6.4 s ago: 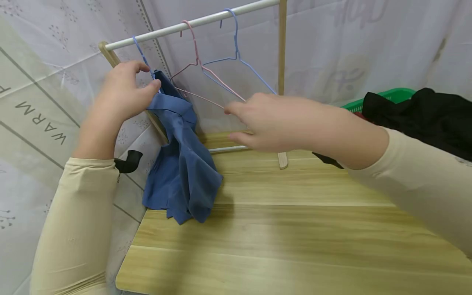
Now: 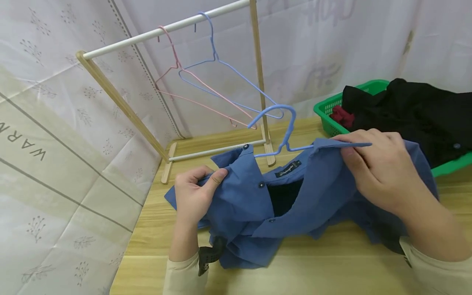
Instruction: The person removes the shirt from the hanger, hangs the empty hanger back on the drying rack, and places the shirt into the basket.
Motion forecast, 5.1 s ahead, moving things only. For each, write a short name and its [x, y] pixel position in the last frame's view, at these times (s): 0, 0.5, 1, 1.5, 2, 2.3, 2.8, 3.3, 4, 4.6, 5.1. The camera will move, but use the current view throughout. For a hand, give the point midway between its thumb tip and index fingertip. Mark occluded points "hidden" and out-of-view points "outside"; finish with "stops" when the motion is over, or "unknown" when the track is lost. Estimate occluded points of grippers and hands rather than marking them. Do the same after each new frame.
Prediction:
blue wire hanger: [285, 160] [285, 161] [290, 156] [302, 151] [311, 154] [325, 158] [326, 157] [328, 155] [330, 149] stops
left hand: [229, 179] [233, 179] [236, 175] [217, 173] [212, 170] [211, 170] [210, 165] [209, 170] [223, 176] [229, 175] [224, 170]
right hand: [347, 143] [342, 155] [350, 148] [368, 144] [376, 151] [377, 155] [367, 154] [369, 153] [372, 149] stops

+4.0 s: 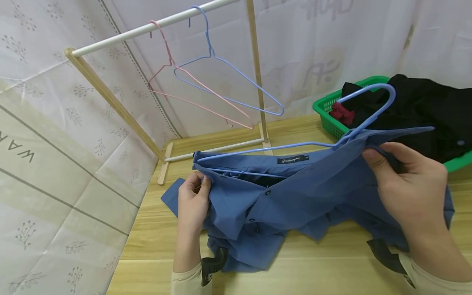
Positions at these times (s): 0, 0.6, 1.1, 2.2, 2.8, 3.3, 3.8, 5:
blue button-up shirt: [306, 201] [307, 201] [306, 202] [297, 203] [295, 209] stops
blue wire hanger: [332, 152] [335, 150] [334, 151] [289, 165] [278, 178] [276, 178] [261, 178] [244, 179]
left hand: [219, 179] [225, 179] [220, 173] [246, 171] [278, 178] [278, 179] [264, 178] [244, 177]
right hand: [378, 153] [379, 152] [379, 152] [332, 153] [313, 170] [310, 173] stops

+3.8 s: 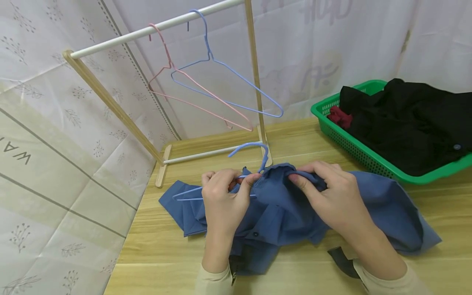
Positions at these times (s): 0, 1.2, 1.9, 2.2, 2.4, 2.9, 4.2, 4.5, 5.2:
blue wire hanger: [258, 181] [241, 182] [228, 173] [220, 172] [218, 172] [220, 174] [222, 180] stops
left hand: [261, 180] [242, 180] [226, 166] [220, 166] [218, 168] [219, 170] [222, 177] stops
right hand: [304, 178] [306, 179] [312, 177] [312, 177] [313, 177] [315, 178] [313, 184] stops

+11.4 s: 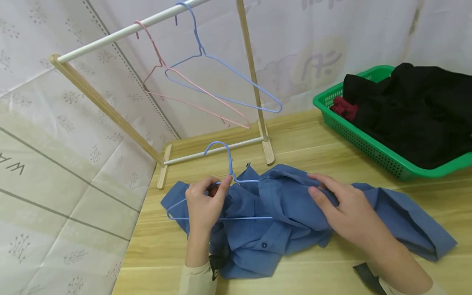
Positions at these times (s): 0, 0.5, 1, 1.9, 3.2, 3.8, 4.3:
blue button-up shirt: [299, 217] [296, 218] [298, 216] [298, 216] [295, 218] [292, 221] [288, 224]
blue wire hanger: [231, 189] [235, 190] [220, 185] [198, 184] [186, 179] [233, 193] [225, 197]
left hand: [234, 187] [236, 188] [222, 183] [204, 181] [195, 170] [243, 181] [230, 187]
right hand: [316, 185] [309, 199] [319, 194] [331, 194] [318, 190] [309, 204] [323, 215]

